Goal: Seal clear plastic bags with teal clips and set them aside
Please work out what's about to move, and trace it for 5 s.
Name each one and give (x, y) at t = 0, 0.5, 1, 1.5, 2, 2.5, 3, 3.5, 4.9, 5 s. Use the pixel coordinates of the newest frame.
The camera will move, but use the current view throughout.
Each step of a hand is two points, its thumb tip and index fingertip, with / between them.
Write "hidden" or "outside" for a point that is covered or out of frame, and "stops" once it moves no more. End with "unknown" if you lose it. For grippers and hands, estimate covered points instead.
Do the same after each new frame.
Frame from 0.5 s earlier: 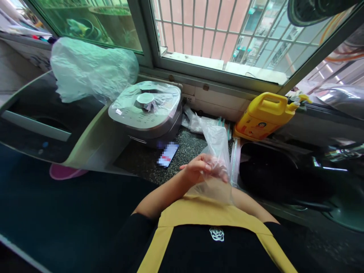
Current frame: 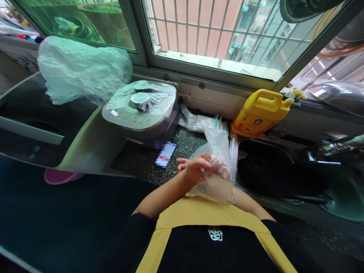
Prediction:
clear plastic bag: (216, 161) (194, 149) (202, 155) (204, 153) (215, 147) (216, 145) (218, 146) (232, 150) (238, 148) (233, 151)
left hand: (212, 155)/(210, 167) (173, 148)/(168, 156) (172, 142)/(170, 146) (182, 131)/(178, 132) (185, 135)/(182, 136) (180, 136)/(177, 138) (178, 134)/(177, 136) (187, 127)/(183, 122) (219, 146)/(217, 149) (219, 148)/(218, 150)

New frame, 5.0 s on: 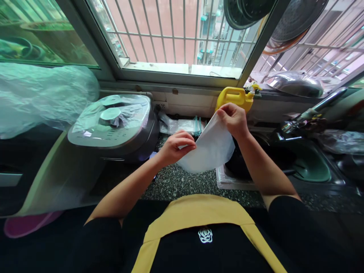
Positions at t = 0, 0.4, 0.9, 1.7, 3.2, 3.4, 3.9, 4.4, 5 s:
clear plastic bag: (210, 147) (196, 158) (181, 148) (176, 143) (187, 159) (186, 156) (188, 155) (191, 151) (183, 153)
left hand: (197, 147)/(197, 149) (194, 147)/(196, 149) (169, 128)/(170, 129) (163, 126)/(163, 128) (183, 149)/(181, 147) (180, 148)/(179, 149) (180, 154)/(176, 148) (178, 145)/(177, 147) (178, 144)/(177, 147)
right hand: (215, 108)/(218, 113) (205, 107)/(207, 112) (208, 142)/(197, 151) (194, 150)/(194, 150) (185, 146)/(188, 147) (188, 147)/(192, 147) (201, 140)/(203, 144) (210, 138)/(211, 142) (198, 141)/(200, 141)

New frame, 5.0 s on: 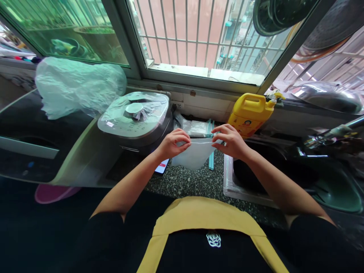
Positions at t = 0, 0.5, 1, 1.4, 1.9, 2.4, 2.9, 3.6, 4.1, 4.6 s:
clear plastic bag: (195, 152) (190, 157) (186, 158) (191, 150) (202, 151) (200, 166) (196, 168) (207, 155) (207, 153) (209, 156)
left hand: (192, 143)/(190, 146) (189, 145)/(187, 147) (184, 144)/(182, 147) (167, 135)/(167, 137) (200, 148)/(201, 148) (200, 152)/(200, 154) (184, 150)/(180, 156) (190, 149)/(190, 152) (193, 151)/(192, 154) (194, 155)/(192, 160)
right hand: (211, 144)/(213, 144) (204, 152)/(199, 149) (201, 158)/(202, 159) (216, 146)/(218, 147) (210, 142)/(210, 139) (203, 150)/(203, 150) (208, 154)/(207, 155) (217, 150)/(220, 149) (219, 142)/(219, 144) (220, 137)/(221, 140)

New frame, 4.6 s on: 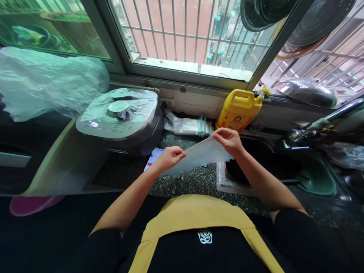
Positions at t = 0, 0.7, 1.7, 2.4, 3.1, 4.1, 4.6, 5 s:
clear plastic bag: (200, 154) (197, 150) (200, 146) (193, 158) (188, 150) (192, 150) (193, 148) (191, 156)
left hand: (186, 154)/(184, 158) (194, 141)/(192, 144) (183, 139)/(181, 134) (181, 151)/(179, 154) (174, 148)/(174, 151) (173, 144)/(174, 138) (174, 139)/(177, 141) (191, 138)/(194, 138)
right hand: (211, 135)/(212, 137) (212, 145)/(210, 138) (217, 130)/(219, 132) (203, 155)/(204, 154) (200, 154)/(202, 154) (210, 146)/(211, 148) (214, 144)/(216, 147) (194, 144)/(196, 146)

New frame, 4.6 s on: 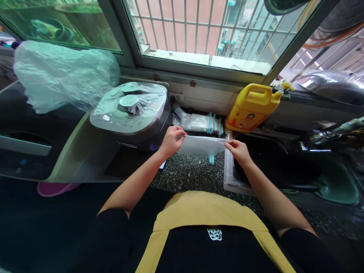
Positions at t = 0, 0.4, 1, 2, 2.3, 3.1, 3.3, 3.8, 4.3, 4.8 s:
clear plastic bag: (202, 146) (200, 154) (209, 147) (199, 148) (197, 149) (197, 143) (198, 141) (199, 145) (203, 138) (202, 138)
left hand: (183, 136)/(186, 137) (201, 136)/(204, 135) (192, 140)/(192, 143) (192, 143)/(191, 138) (192, 137)/(192, 140) (195, 130)/(193, 134) (195, 130)/(192, 134) (198, 134)/(194, 136) (193, 144)/(190, 144) (187, 133)/(187, 128)
right hand: (224, 143)/(226, 146) (204, 142)/(205, 143) (217, 137)/(219, 141) (214, 139)/(215, 143) (213, 139)/(214, 140) (210, 149)/(213, 154) (212, 151)/(215, 157) (211, 141)/(212, 144) (218, 137)/(218, 140) (215, 140)/(216, 143)

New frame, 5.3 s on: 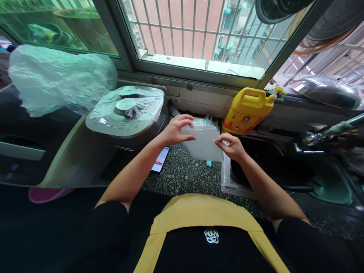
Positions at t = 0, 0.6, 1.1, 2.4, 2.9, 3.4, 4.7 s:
clear plastic bag: (202, 143) (205, 143) (199, 154) (193, 152) (198, 152) (192, 152) (193, 157)
left hand: (196, 138)/(193, 129) (196, 134)/(196, 135) (205, 142)/(204, 143) (201, 136)/(198, 138) (193, 140)/(189, 139) (197, 142)/(194, 144) (193, 143)/(192, 144)
right hand: (215, 141)/(217, 145) (217, 136)/(218, 142) (203, 132)/(204, 139) (197, 151)/(197, 143) (204, 150)/(204, 154) (203, 145)/(202, 142) (205, 144)/(206, 149)

